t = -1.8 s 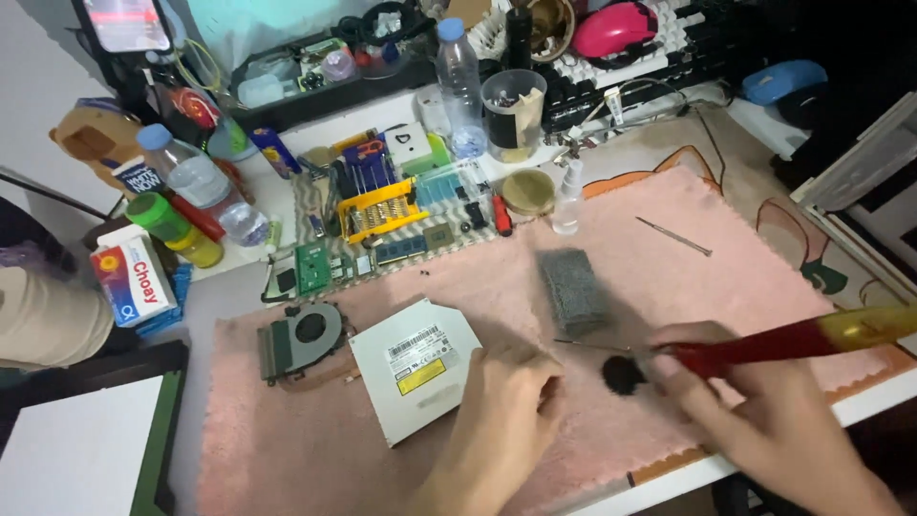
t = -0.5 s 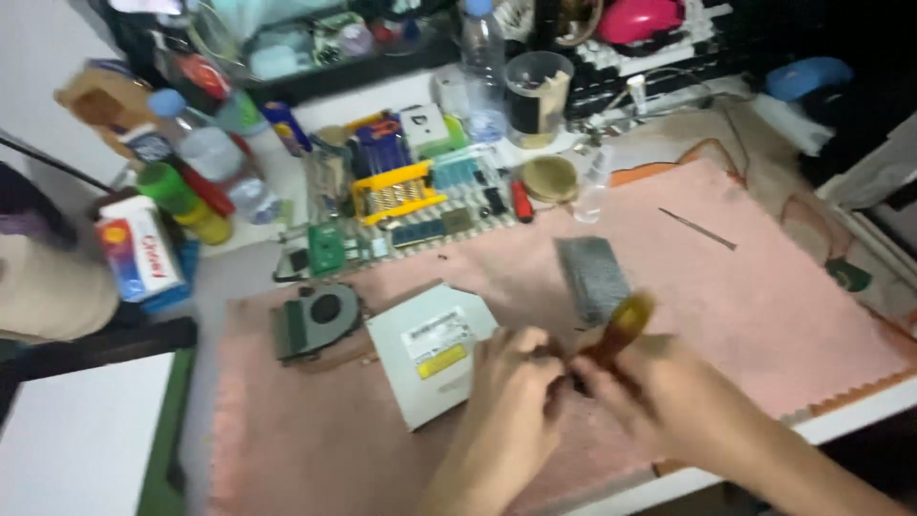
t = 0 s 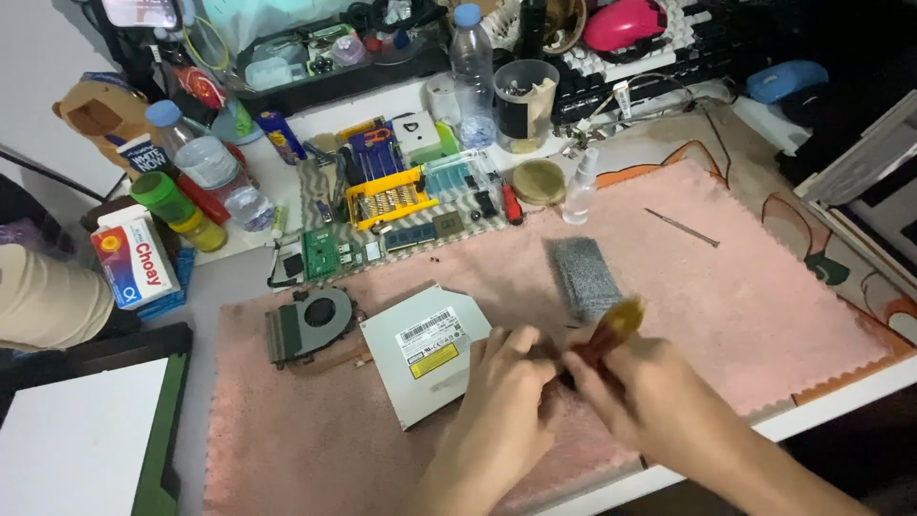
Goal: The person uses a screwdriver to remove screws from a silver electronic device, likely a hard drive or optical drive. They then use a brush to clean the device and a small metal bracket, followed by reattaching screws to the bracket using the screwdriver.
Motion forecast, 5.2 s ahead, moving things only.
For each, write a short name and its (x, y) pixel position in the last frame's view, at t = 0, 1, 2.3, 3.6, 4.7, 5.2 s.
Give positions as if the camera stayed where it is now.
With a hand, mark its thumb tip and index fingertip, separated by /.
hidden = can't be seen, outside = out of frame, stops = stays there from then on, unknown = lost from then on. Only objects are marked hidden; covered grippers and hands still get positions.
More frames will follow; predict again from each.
red-handled paintbrush: (600, 343) (673, 332) (730, 281) (691, 285) stops
silver optical drive: (427, 353) (427, 353) (427, 353) (442, 344) (457, 397) (436, 401)
small metal bracket: (556, 367) (562, 381) (524, 355) (504, 359) (453, 387) (433, 384)
left hand: (544, 395)/(561, 384) (576, 397)/(560, 367) (524, 366)/(520, 364) (427, 375)/(385, 301) (467, 407)/(441, 382) (425, 370)/(419, 367)
right hand: (571, 369)/(566, 363) (606, 361)/(593, 358) (714, 290)/(739, 304) (516, 368)/(513, 356) (473, 390)/(460, 367) (483, 395)/(456, 366)

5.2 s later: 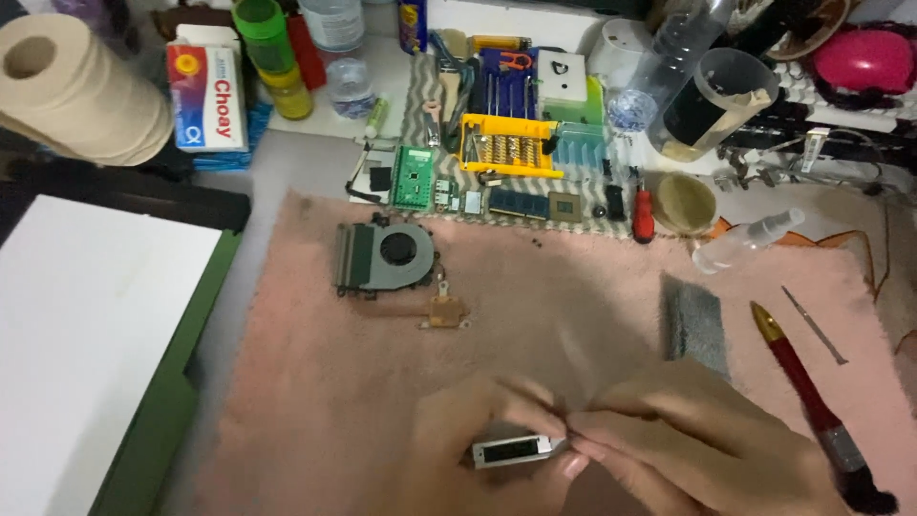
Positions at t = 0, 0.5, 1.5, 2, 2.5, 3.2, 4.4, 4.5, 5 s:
silver optical drive: (537, 447) (561, 396) (572, 324) (585, 323) (565, 325) (539, 325) (555, 308) (560, 312) (555, 295)
small metal bracket: (557, 443) (564, 399) (590, 317) (592, 308) (577, 302) (555, 291) (571, 303) (576, 306) (564, 294)
tiny black screw: (540, 244) (539, 243) (601, 318) (598, 310) (582, 294) hidden (573, 297) (578, 301) (566, 293)
left hand: (580, 448)/(566, 433) (576, 410)/(555, 390) (585, 336)/(582, 307) (576, 295)/(577, 291) (566, 295)/(576, 284) (549, 297)/(566, 272) (566, 328)/(550, 243) (574, 331)/(553, 240) (567, 319)/(529, 231)
right hand: (594, 466)/(575, 419) (547, 255)/(538, 234) (612, 326)/(599, 310) (605, 321)/(605, 305) (603, 317)/(578, 298) (578, 300)/(575, 277) (633, 259)/(615, 250) (603, 242)/(596, 212) (534, 244)/(531, 237)

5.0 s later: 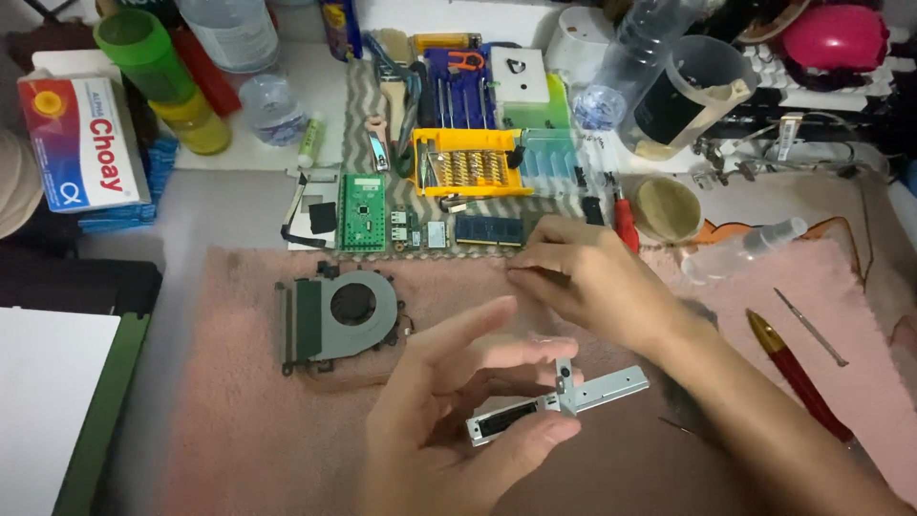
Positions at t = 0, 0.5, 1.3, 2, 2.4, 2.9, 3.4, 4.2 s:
silver optical drive: (559, 404) (559, 405) (544, 415) (541, 419) (543, 423) (537, 438) (549, 422) (569, 423)
small metal bracket: (566, 386) (561, 383) (565, 396) (571, 400) (572, 406) (587, 411) (573, 399) (580, 411)
tiny black screw: (565, 373) (561, 370) (564, 382) (570, 386) (571, 395) hidden hidden (581, 407)
tiny black screw: (507, 268) (569, 256) hidden hidden hidden hidden hidden hidden
left hand: (574, 419)/(511, 302) (562, 412)/(510, 308) (566, 427)/(519, 326) (576, 433)/(544, 354) (579, 439)/(539, 340) (578, 435)/(585, 381) stops
right hand: (512, 280)/(507, 271) (578, 273)/(569, 265) (627, 395)/(587, 396) (628, 413)/(586, 386) (606, 430)/(600, 408) (619, 441)/(596, 425) (623, 434)/(585, 406) (660, 447)/(661, 374)

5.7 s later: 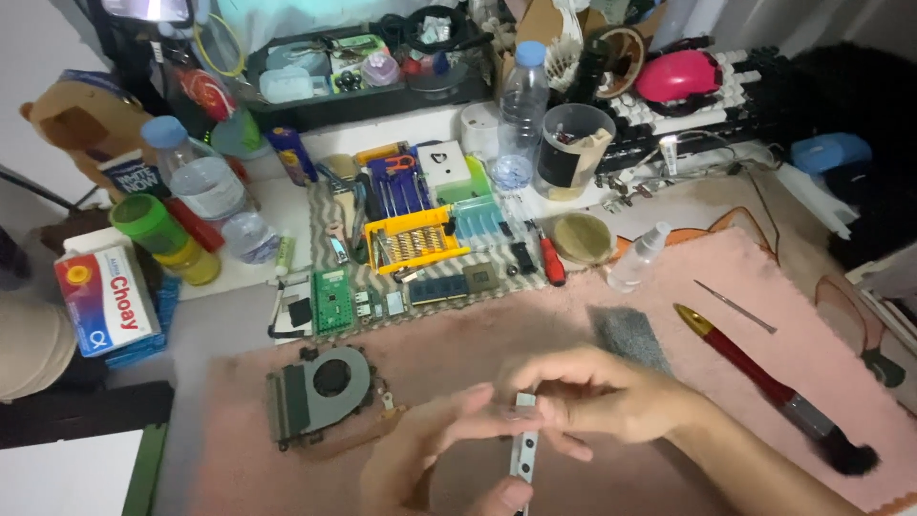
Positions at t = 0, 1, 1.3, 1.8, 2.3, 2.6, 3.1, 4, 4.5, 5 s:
silver optical drive: (524, 451) (530, 480) (529, 479) (528, 478) (528, 483) (522, 493) (525, 496) (529, 500) (539, 502) (538, 502)
small metal bracket: (527, 453) (526, 475) (526, 477) (524, 475) (526, 469) (521, 471) (525, 471) (526, 473) (534, 483) (535, 486)
thin silver precision screwdriver: hidden hidden hidden hidden (662, 430) (651, 401) (564, 436) (536, 420) (539, 432) (543, 427)
tiny black screw: (529, 443) hidden hidden hidden (527, 457) (522, 460) (526, 458) (527, 461) hidden hidden
tiny black screw: (526, 469) (525, 483) (524, 483) (524, 478) (527, 481) (521, 482) (524, 482) (526, 483) (533, 488) (534, 488)
left hand: (530, 481)/(488, 389) (534, 488)/(531, 461) (531, 491)/(532, 464) (536, 485)/(533, 459) (528, 486)/(503, 378) (520, 494)/(520, 428) (524, 496)/(503, 379) (523, 502)/(497, 387) (529, 508)/(529, 437) (532, 499)/(538, 483)
right hand: (536, 410)/(505, 419) (541, 416)/(500, 404) (543, 416)/(502, 400) (592, 410)/(566, 388) (684, 442)/(680, 432) (698, 434)/(670, 412) (570, 430)/(550, 427) (536, 447)/(517, 428) (547, 447)/(540, 441) (544, 449)/(537, 436)

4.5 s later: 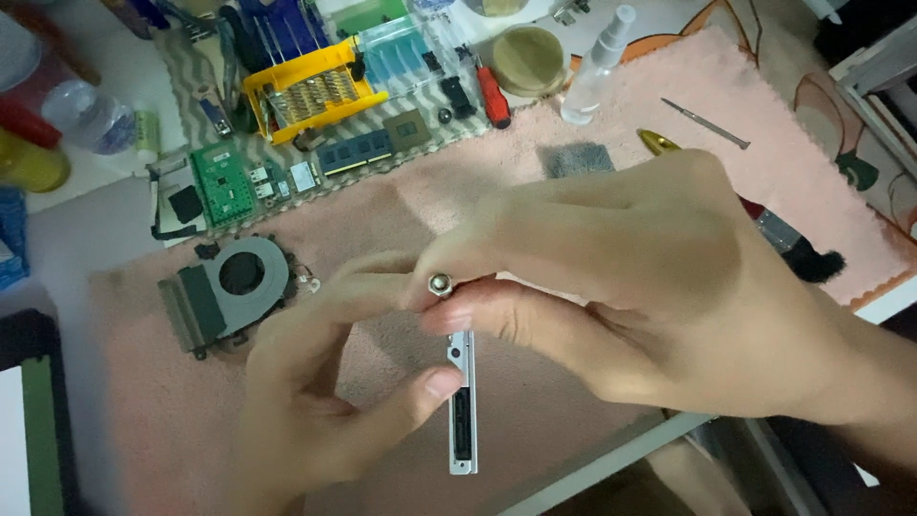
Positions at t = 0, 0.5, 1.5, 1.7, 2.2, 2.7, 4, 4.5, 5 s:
thin silver precision screwdriver: (441, 285) (449, 278) (452, 288) (453, 295) (464, 295) (467, 286) (488, 276) (487, 289) (509, 282)
left hand: (453, 375)/(444, 296) (454, 365)/(461, 346) (467, 368)/(468, 341) (463, 367)/(468, 332) (466, 362)/(476, 327) (460, 358)/(469, 322) (466, 367)/(450, 313) (467, 363)/(464, 316) (466, 366)/(461, 313)
right hand: (453, 303)/(445, 297) (451, 305)/(444, 291) (458, 305)/(458, 306) (455, 309)/(457, 317) (466, 311)/(460, 301) (462, 324)/(474, 281) (460, 332)/(496, 263) (452, 336)/(487, 274) (457, 324)/(484, 283)

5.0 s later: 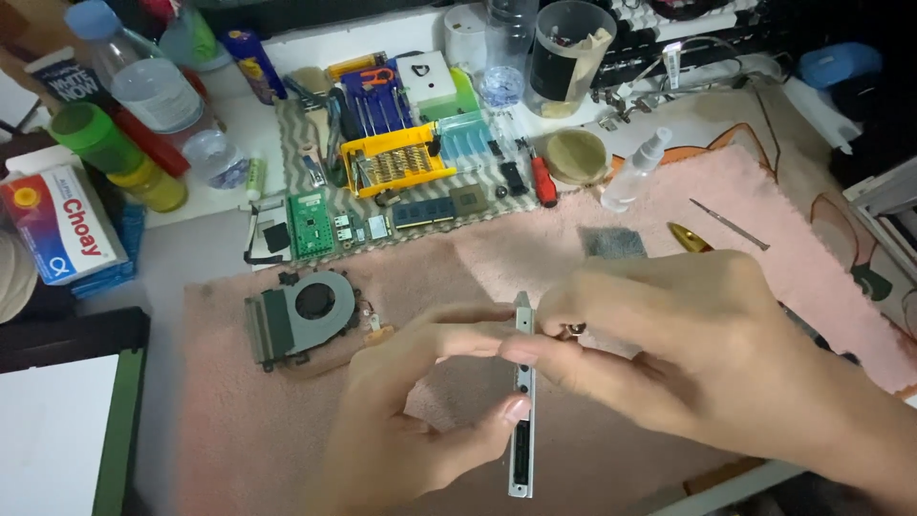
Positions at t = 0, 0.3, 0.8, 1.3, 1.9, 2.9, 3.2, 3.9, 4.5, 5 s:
thin silver precision screwdriver: (570, 331) (553, 345) (562, 346) (551, 346) hidden (526, 334) (525, 332) (515, 352) (522, 336) (528, 371)
left hand: (523, 399)/(527, 352) (519, 398)/(516, 357) (524, 407)/(513, 355) (523, 404)/(515, 356) (516, 401)/(503, 348) (512, 400)/(500, 341) (511, 398)/(499, 339) (514, 395)/(504, 347) (513, 398)/(502, 329) (519, 396)/(517, 375)
right hand: (526, 359)/(550, 330) (523, 364)/(598, 360) (526, 366)/(549, 353) (517, 369)/(600, 366) (515, 378)/(597, 354) (515, 364)/(579, 350) (553, 345)/(568, 352) (587, 320)/(562, 348) (533, 360)/(559, 341) (564, 367)/(606, 363)

